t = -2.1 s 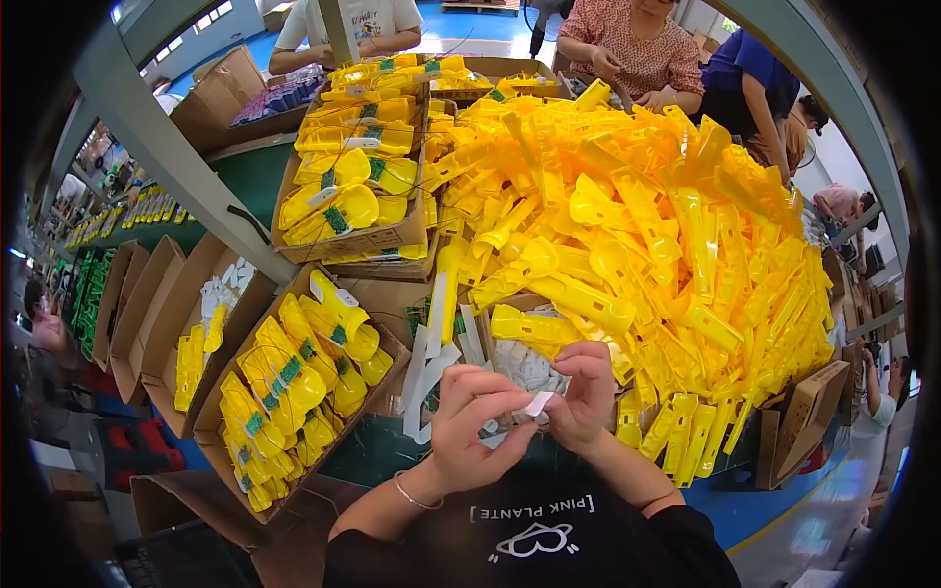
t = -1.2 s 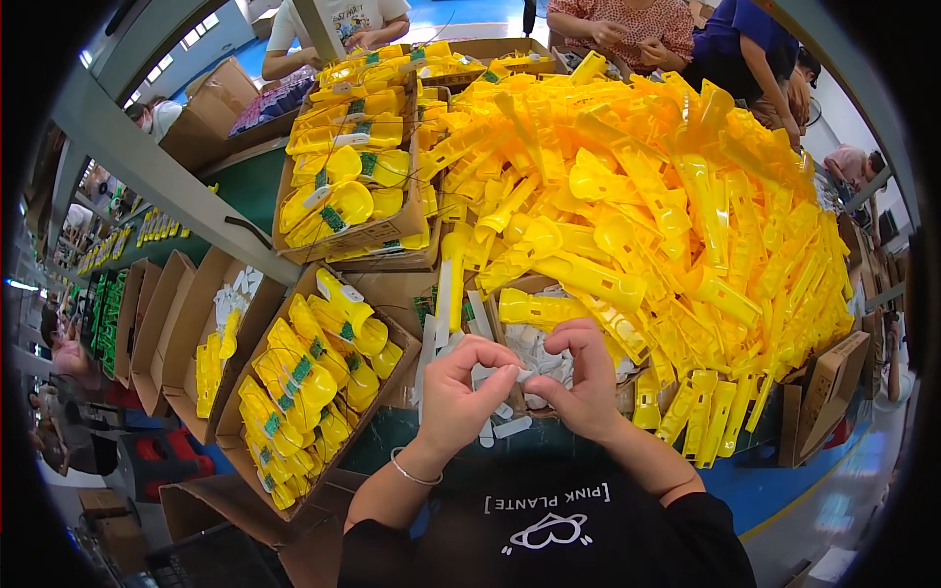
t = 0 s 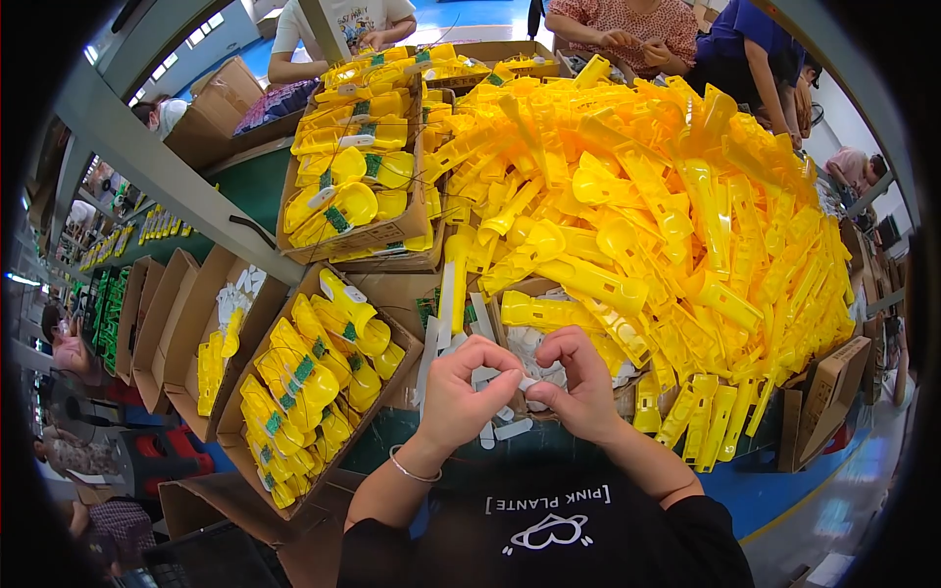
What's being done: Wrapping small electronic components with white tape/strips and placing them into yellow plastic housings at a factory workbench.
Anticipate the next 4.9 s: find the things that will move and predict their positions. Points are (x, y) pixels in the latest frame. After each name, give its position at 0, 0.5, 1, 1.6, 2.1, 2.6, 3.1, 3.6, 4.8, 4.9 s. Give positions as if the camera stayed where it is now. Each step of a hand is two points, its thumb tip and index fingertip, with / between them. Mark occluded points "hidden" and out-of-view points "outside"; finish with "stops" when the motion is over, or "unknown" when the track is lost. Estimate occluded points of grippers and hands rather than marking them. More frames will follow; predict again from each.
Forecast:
small white tape piece: (528, 384) (525, 380) (529, 377) (556, 384) (569, 383) (565, 397) (584, 381) (591, 372) (586, 398) (574, 406)
left hand: (514, 377)/(514, 375) (511, 376)/(511, 374) (515, 380)/(520, 375) (546, 389)/(548, 375) (573, 406)/(555, 372) (559, 417)/(550, 391) (468, 393)/(461, 376) (484, 386)/(480, 360) (523, 397)/(533, 398) (523, 401)/(535, 405)
right hand: (525, 395)/(543, 356) (523, 389)/(542, 353) (525, 381)/(543, 351) (547, 384)/(564, 348) (556, 384)/(568, 346) (568, 385)/(575, 355) (580, 384)/(575, 372) (590, 374)/(592, 357) (585, 402)/(578, 376) (572, 408)/(570, 386)

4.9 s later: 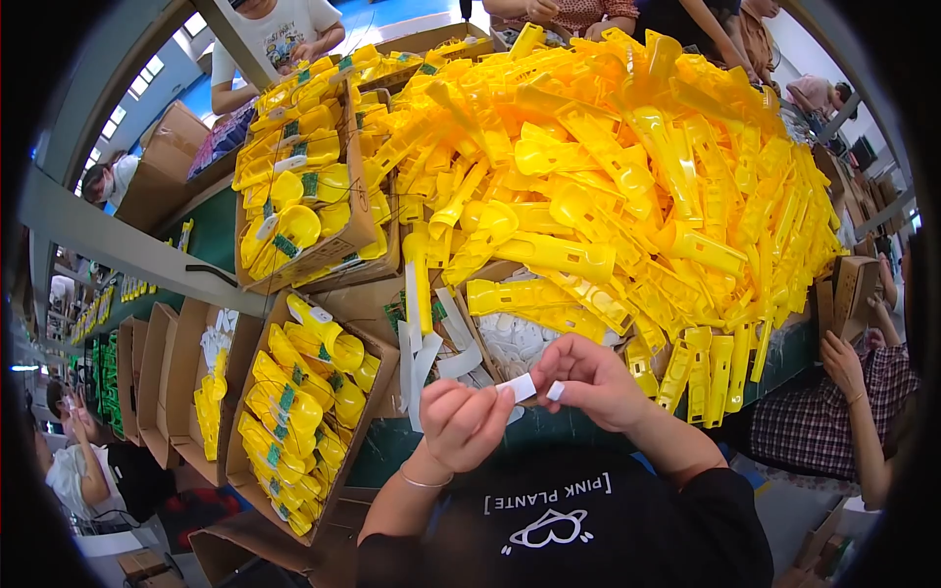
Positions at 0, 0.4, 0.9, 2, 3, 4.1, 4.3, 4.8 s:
small white tape piece: (554, 391) (544, 383) (534, 394) (531, 384) (518, 388) (510, 408) (496, 420) (501, 421)
white tape strip: (518, 388) (525, 384) (509, 378) (520, 387) (509, 388) (489, 397) (471, 405) (485, 422)
left hand: (500, 394)/(511, 397) (497, 395)/(494, 368) (495, 394)/(500, 394) (505, 399)/(505, 390) (503, 399)/(502, 390) (484, 402)/(476, 386) (463, 406)/(460, 383) (474, 417)/(480, 396)
right hand: (552, 393)/(546, 370) (545, 386)/(555, 361) (535, 398)/(529, 378) (534, 382)/(529, 376) (523, 384)/(526, 373) (515, 408)/(510, 389) (505, 417)/(499, 408) (519, 428)/(499, 433)

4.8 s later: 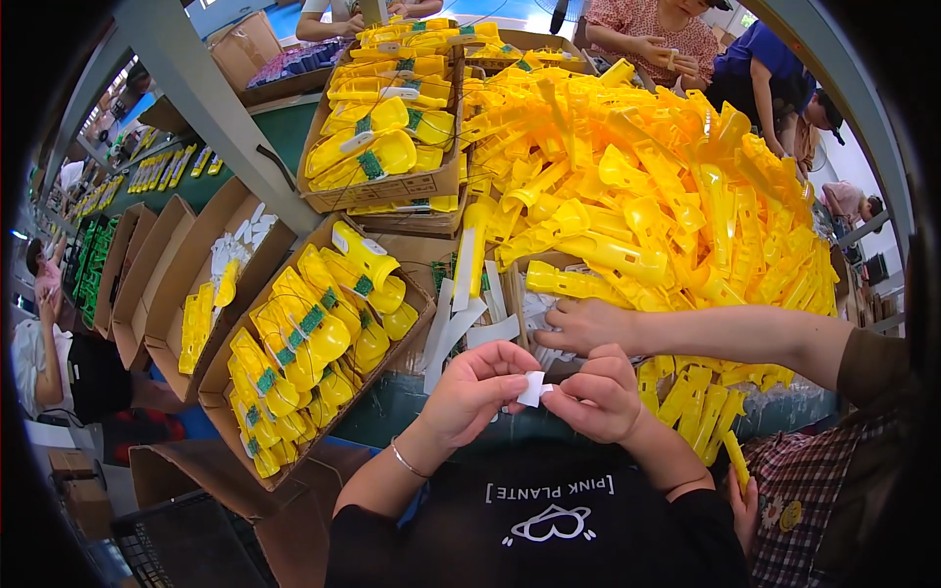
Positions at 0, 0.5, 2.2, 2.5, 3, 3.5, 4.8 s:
white tape strip: (531, 388) (534, 391) (543, 389) (545, 394) (547, 403) (554, 391) (553, 388)
left hand: (521, 380)/(531, 363) (526, 383)/(533, 365) (534, 384)/(540, 369) (535, 389)/(537, 371) (540, 398)/(550, 382) (546, 390)/(552, 376) (546, 387)/(552, 378)
right hand: (557, 402)/(548, 398) (559, 405)/(550, 399) (560, 400)/(555, 399) (558, 401)/(555, 398) (549, 401)/(564, 388) stops

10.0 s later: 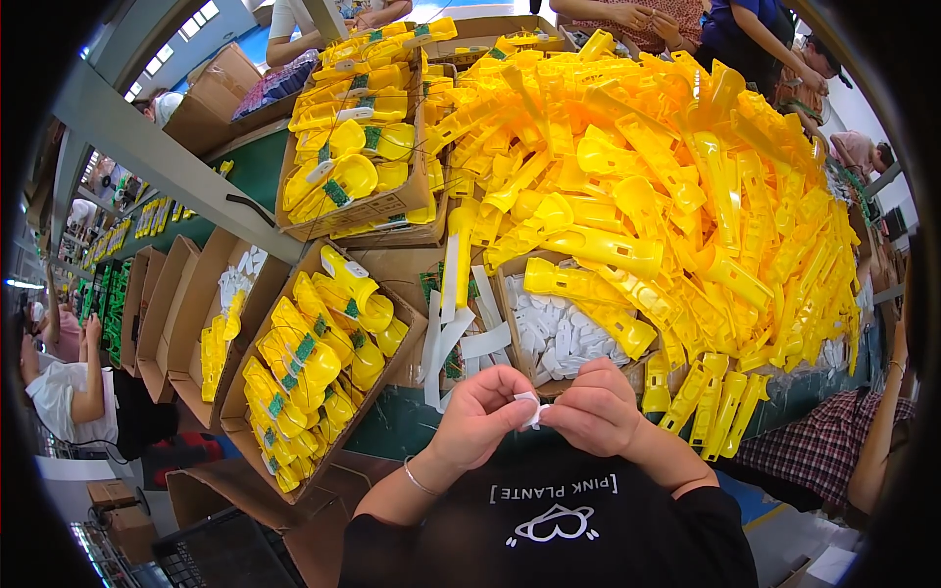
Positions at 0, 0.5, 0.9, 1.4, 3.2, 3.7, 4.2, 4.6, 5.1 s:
small white tape piece: (544, 409) (544, 409) (544, 409) (547, 432) hidden hidden hidden hidden hidden
left hand: (528, 409)/(525, 397) (529, 408)/(527, 396) (528, 409)/(526, 397) (539, 427)/(535, 406) (522, 394)/(522, 391) (520, 396)/(525, 392) (520, 392)/(519, 391) (518, 396)/(520, 393) (514, 399)/(516, 396)
right hand: (545, 414)/(546, 413) (546, 415)/(544, 413) (549, 413)/(545, 414) (546, 413)/(553, 406) (539, 404)/(540, 392) stops

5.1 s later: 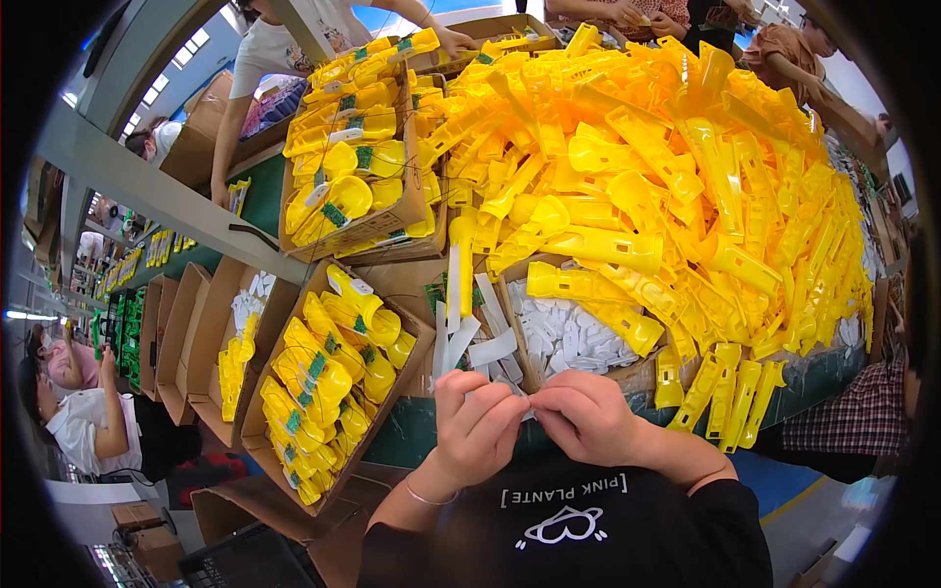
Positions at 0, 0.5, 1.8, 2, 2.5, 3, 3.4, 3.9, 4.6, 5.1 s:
small white tape piece: hidden hidden (541, 436) (542, 425) (550, 395) (562, 410) (592, 392) (603, 423) (592, 451) (585, 451)
white tape strip: (526, 410) (534, 415) (497, 380) (494, 376) (502, 362) (521, 381) (520, 378) (528, 379) (547, 412) (540, 409)
left hand: (520, 404)/(521, 402) (524, 406)/(521, 404) (489, 388)/(481, 380) (484, 380)/(476, 373) (494, 367)/(488, 362) (509, 377)/(505, 373) (509, 384)/(507, 382) (505, 398)/(492, 378) (537, 417)/(538, 406) (534, 423)/(538, 410)
right hand: (544, 411)/(539, 399) (542, 417)/(542, 407) (540, 433)/(556, 422) (547, 420)/(556, 409) (558, 395)/(556, 383) (568, 406)/(559, 386) (583, 391)/(550, 380) (594, 422)/(554, 383) (587, 454)/(563, 412) (582, 453)/(561, 410)

